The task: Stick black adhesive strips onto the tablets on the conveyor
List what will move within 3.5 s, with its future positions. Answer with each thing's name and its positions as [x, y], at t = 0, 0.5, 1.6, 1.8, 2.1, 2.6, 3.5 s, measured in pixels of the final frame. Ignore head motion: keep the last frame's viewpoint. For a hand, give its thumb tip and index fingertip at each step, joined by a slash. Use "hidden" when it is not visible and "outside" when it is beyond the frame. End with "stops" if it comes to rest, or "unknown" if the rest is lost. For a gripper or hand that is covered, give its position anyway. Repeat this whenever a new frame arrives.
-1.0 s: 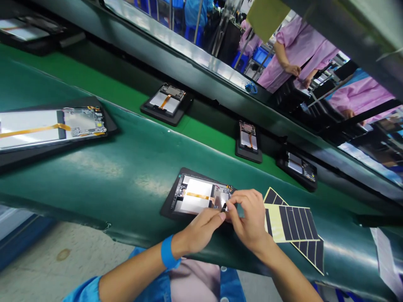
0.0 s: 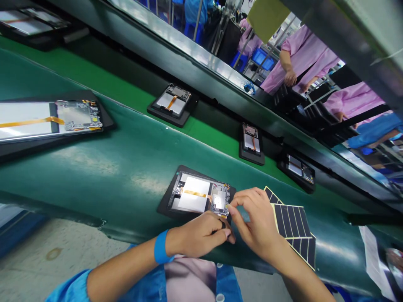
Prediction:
black adhesive strip: [225, 223] [201, 223] [184, 237] [186, 240] [186, 238] [160, 229] [166, 202]
left hand: [230, 231]/[235, 247] [206, 241]/[220, 221] [186, 249]/[181, 243] [189, 257]/[183, 243] [191, 250]/[189, 247] [169, 229]/[177, 221] [174, 209]/[178, 193]
right hand: [233, 206]/[232, 210] [223, 198]/[225, 206] [183, 232]/[189, 236] [184, 231]/[191, 238] [188, 227]/[192, 232] [187, 202]/[188, 205] [187, 183]/[187, 187]

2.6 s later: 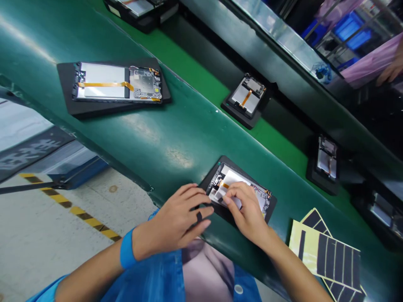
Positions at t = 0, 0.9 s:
black adhesive strip: [200, 216] [205, 188]
left hand: [209, 221]/[216, 214] [211, 198]/[217, 184]
right hand: [227, 197]/[227, 201] [229, 176]/[227, 181]

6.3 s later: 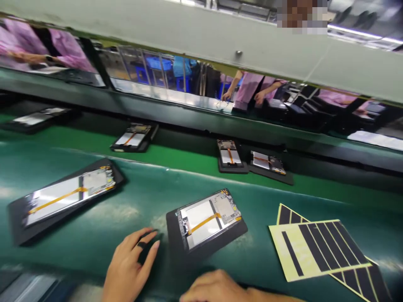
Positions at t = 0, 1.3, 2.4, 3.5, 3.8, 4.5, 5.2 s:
black adhesive strip: [142, 245] [178, 230] [183, 249] [185, 251] [185, 252] [183, 251] [183, 249]
left hand: [154, 243]/[155, 235] [179, 228]/[182, 221] [186, 246]/[189, 229] [188, 248]/[188, 230] [187, 248]/[188, 230] [185, 248]/[187, 229] [185, 248]/[189, 233]
right hand: outside [195, 243]/[191, 225] [197, 241]/[191, 230] [201, 234]/[190, 228] [202, 229]/[189, 227] [201, 232]/[189, 228] [180, 246]/[174, 244]

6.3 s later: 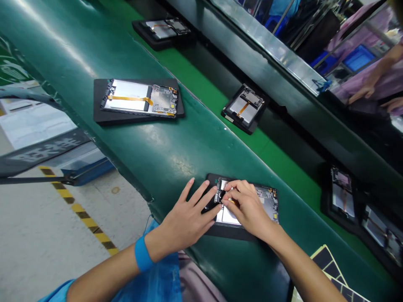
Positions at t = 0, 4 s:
open tablet on black foam pad: [244, 206] [349, 180]
left hand: [215, 220]/[223, 205] [192, 192]/[194, 180]
right hand: [225, 200]/[224, 204] [290, 187]/[293, 177]

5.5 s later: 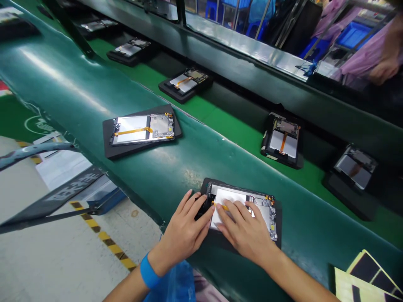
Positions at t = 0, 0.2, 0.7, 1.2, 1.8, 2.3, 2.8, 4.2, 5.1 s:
left hand: [205, 219]/[216, 209] [205, 218]/[215, 208] [205, 219]/[215, 208] [205, 220]/[215, 208] [206, 220]/[213, 210] [204, 220]/[213, 208] [205, 219]/[215, 208] [187, 212]/[188, 185] [186, 221]/[199, 208]
right hand: [219, 223]/[218, 206] [218, 223]/[216, 206] [218, 224]/[216, 208] [218, 223]/[216, 207] [217, 223]/[214, 209] [218, 223]/[214, 208] [222, 219]/[214, 206] [205, 211]/[201, 208] [213, 205]/[218, 210]

